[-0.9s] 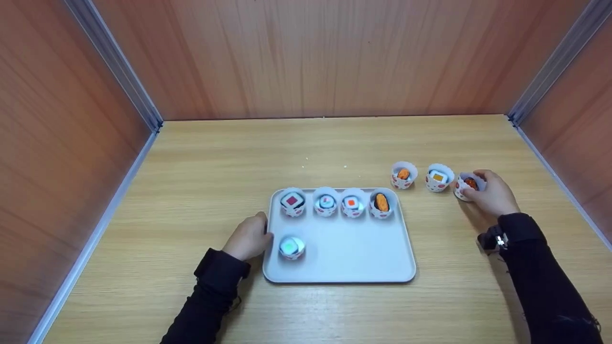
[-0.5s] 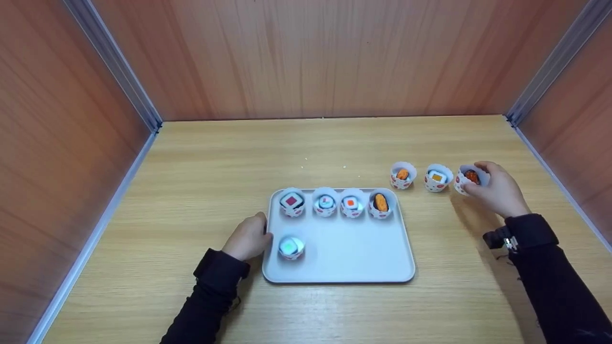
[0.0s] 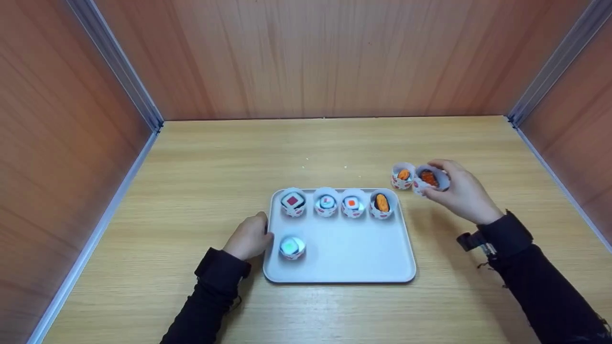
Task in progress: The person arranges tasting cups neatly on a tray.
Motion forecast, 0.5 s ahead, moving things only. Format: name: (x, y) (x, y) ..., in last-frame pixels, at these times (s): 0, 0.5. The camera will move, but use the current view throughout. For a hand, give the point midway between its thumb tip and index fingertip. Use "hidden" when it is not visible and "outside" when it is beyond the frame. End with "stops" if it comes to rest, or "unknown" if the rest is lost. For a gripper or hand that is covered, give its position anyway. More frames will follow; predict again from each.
paper cup with red roe sushi: (430, 181) (376, 204)
right hand: (423, 177) (366, 203)

